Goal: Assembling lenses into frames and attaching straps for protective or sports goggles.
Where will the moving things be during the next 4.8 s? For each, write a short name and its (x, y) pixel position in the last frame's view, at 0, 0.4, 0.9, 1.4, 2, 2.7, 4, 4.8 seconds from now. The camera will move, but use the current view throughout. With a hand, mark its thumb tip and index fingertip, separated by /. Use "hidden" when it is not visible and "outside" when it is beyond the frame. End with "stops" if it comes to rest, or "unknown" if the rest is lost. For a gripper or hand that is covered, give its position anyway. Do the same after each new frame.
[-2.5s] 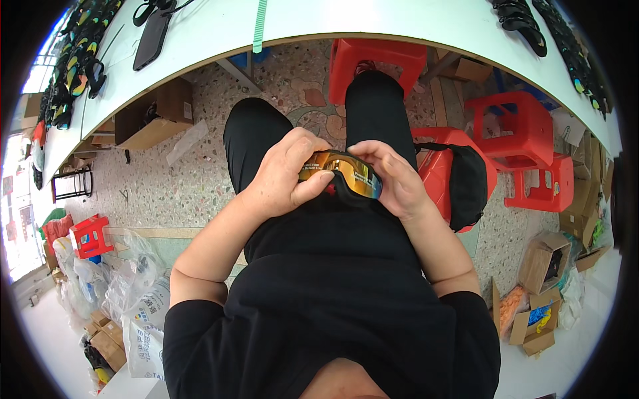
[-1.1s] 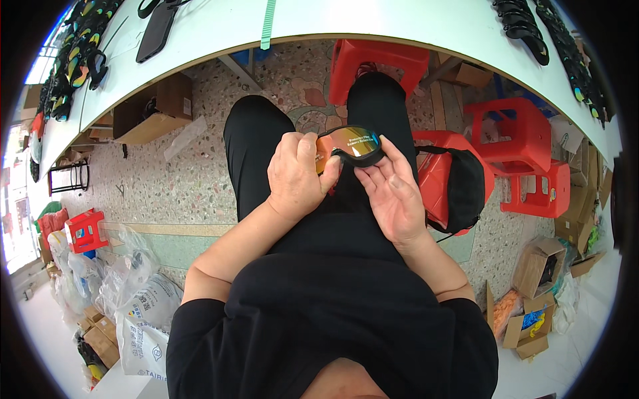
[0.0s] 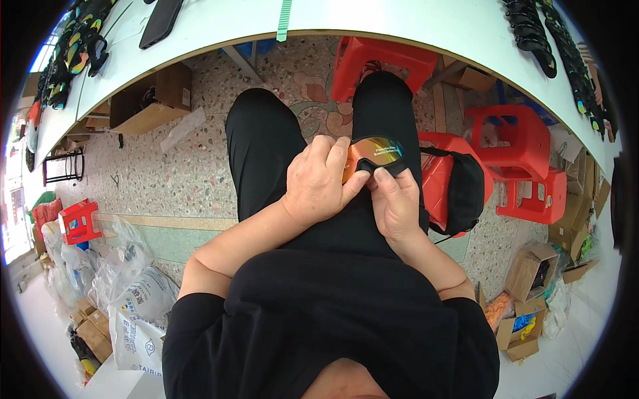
black goggles with mirrored lens: (363, 157) (368, 159) (368, 160) (367, 156) (360, 174) (357, 170) (304, 137) (311, 142)
thin black goggle rim: hidden hidden hidden hidden hidden hidden outside (361, 113)
left hand: (362, 173)/(346, 138) (372, 181)/(350, 137) (371, 180)/(349, 138) (365, 174)/(351, 136) (354, 186)/(352, 156) (348, 154)/(346, 152) (325, 145)/(326, 135) (324, 161)/(338, 126)
right hand: (380, 168)/(377, 154) (369, 169)/(372, 150) (368, 170)/(372, 151) (366, 168)/(360, 163) (369, 195)/(371, 156) (350, 187)/(368, 160) outside (382, 135)/(378, 109)

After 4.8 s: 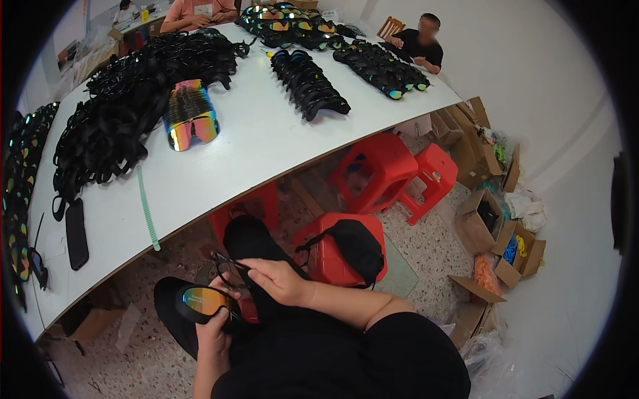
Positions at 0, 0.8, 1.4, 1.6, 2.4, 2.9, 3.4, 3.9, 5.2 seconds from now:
black goggles with mirrored lens: (213, 304) (238, 274) (248, 277) (250, 279) (242, 276) (274, 281) (279, 281) stops
thin black goggle rim: (229, 268) (258, 255) (254, 269) (256, 274) (245, 273) (275, 278) (280, 279) (283, 284) (279, 286)
left hand: (226, 312)/(223, 284) (261, 283)/(255, 267) (268, 285)/(261, 272) (270, 287)/(262, 273) (253, 288)/(243, 269) (280, 273)/(260, 258) (280, 277)/(266, 262) (281, 283)/(271, 266) (269, 275)/(269, 278)
right hand: (249, 273)/(237, 258) (284, 257)/(277, 246) (272, 272)/(264, 258) (270, 274)/(263, 260) (276, 269)/(273, 267) (270, 265)/(267, 260) (287, 280)/(289, 269) (292, 276)/(290, 268) (287, 263)/(285, 263)

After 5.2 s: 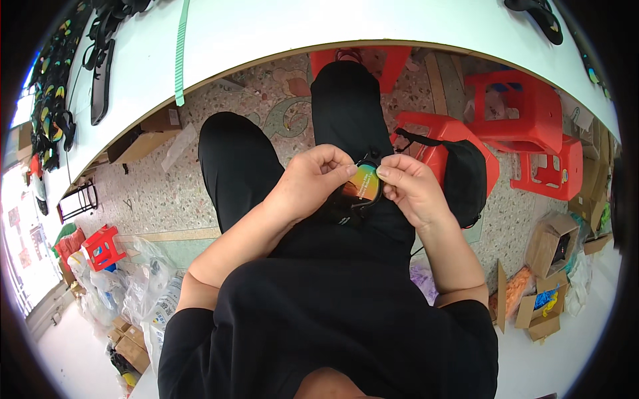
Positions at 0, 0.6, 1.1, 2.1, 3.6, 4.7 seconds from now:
left hand: (352, 169)/(350, 171) (336, 201)/(330, 190) (344, 202)/(328, 198) (326, 153)/(325, 144) (359, 171)/(354, 168) (334, 211)/(323, 179)
right hand: (384, 165)/(382, 163) (365, 193)/(377, 175) (359, 200)/(379, 180) (337, 215)/(375, 168) (369, 183)/(376, 167) (348, 191)/(340, 157)

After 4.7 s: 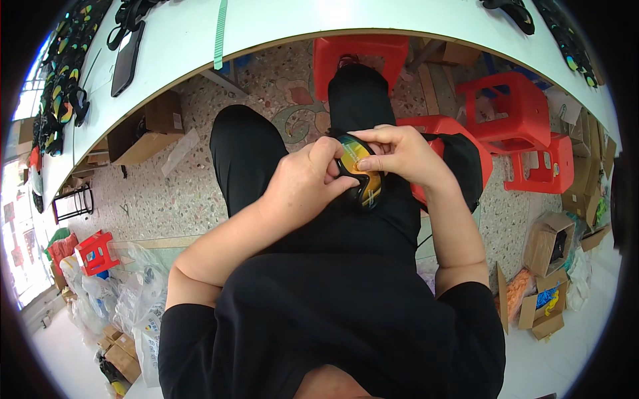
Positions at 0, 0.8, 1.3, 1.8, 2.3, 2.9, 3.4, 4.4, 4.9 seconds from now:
black goggles with mirrored lens: (359, 172) (349, 179) (357, 187) (354, 193) (351, 189) (351, 188) (350, 183) (347, 191) (344, 177)
thin black goggle rim: (359, 172) (349, 180) (358, 187) (354, 193) (352, 190) (351, 190) (350, 185) (348, 192) (344, 178)
left hand: (347, 186)/(337, 153) (347, 188)/(340, 164) (353, 200)/(352, 163) (345, 210)/(343, 195) (349, 200)/(346, 173) (348, 197)/(345, 176) (342, 184)/(338, 168) (340, 202)/(339, 169) (333, 183)/(330, 159)
right hand: (359, 167)/(350, 138) (365, 198)/(368, 184) (370, 204)/(372, 172) (363, 210)/(366, 180) (357, 209)/(363, 171) (353, 213)/(356, 179) (350, 206)/(352, 172) (354, 200)/(363, 171) (348, 200)/(360, 163)

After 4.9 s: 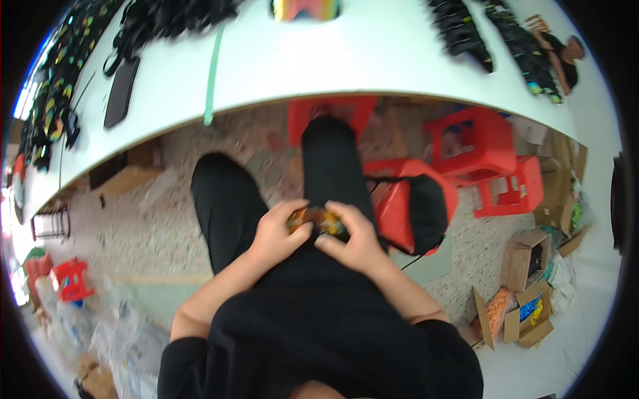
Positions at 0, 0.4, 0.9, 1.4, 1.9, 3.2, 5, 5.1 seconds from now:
black goggles with mirrored lens: (316, 221) (370, 182) (471, 64) (471, 52) (471, 30) (483, 44) stops
thin black goggle rim: (316, 221) (370, 182) (471, 64) hidden hidden hidden hidden hidden
row of nested black goggles: (459, 30) (459, 30) (459, 30) (459, 12) outside (460, 14) stops
rainbow mirrored lens: (305, 8) (305, 8) (305, 8) (305, 8) (305, 8) (308, 4) (388, 181) (380, 184)
left hand: (306, 226)/(303, 204) (306, 203)/(314, 192) (311, 209)/(312, 201) (321, 214)/(321, 206) (313, 212)/(313, 206) (146, 49)/(143, 48) (276, 198)/(279, 184) (263, 194)/(262, 171)
right hand: (320, 242)/(330, 207) (414, 186)/(411, 165) (489, 80)/(495, 77) (437, 49)/(477, 35) (443, 32)/(477, 23) (323, 11)/outside (399, 185)/(370, 156) (391, 191)/(365, 163)

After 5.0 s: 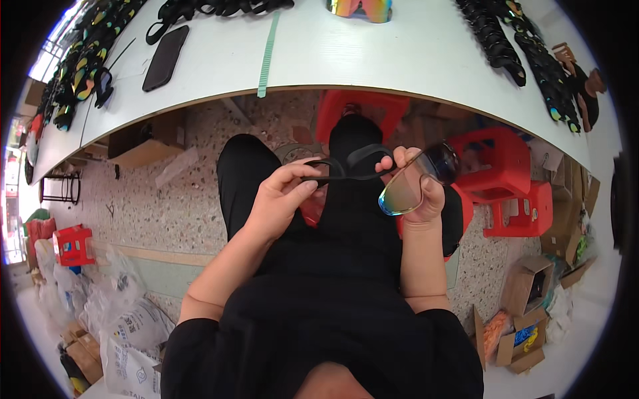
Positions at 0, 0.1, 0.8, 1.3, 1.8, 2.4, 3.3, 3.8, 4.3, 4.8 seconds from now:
black goggle frame: (347, 166) (340, 169) (338, 175) (330, 176) (340, 187) (331, 181) (334, 192) (336, 192) (344, 192) (330, 200)
rainbow mirrored lens: (418, 179) (411, 182) (400, 189) (378, 199) (366, 206) (354, 192) (339, 196) (342, 193) (350, 194) (343, 202)
left hand: (309, 185)/(314, 171) (298, 178)/(299, 157) (292, 168)/(299, 158) (295, 161)/(301, 153) (336, 165)/(341, 162) (323, 155)/(328, 162) (317, 168)/(320, 165) (316, 186)/(323, 171) (325, 194)/(329, 171) (334, 228)/(337, 178)
right hand: (427, 184)/(404, 155) (420, 189)/(398, 161) (404, 191)/(391, 168) (382, 202)/(376, 179) (376, 211)/(362, 189) (355, 207)/(366, 185) (347, 206)/(360, 188) (349, 205)/(360, 187) (351, 208)/(363, 190) (345, 217)/(353, 196)

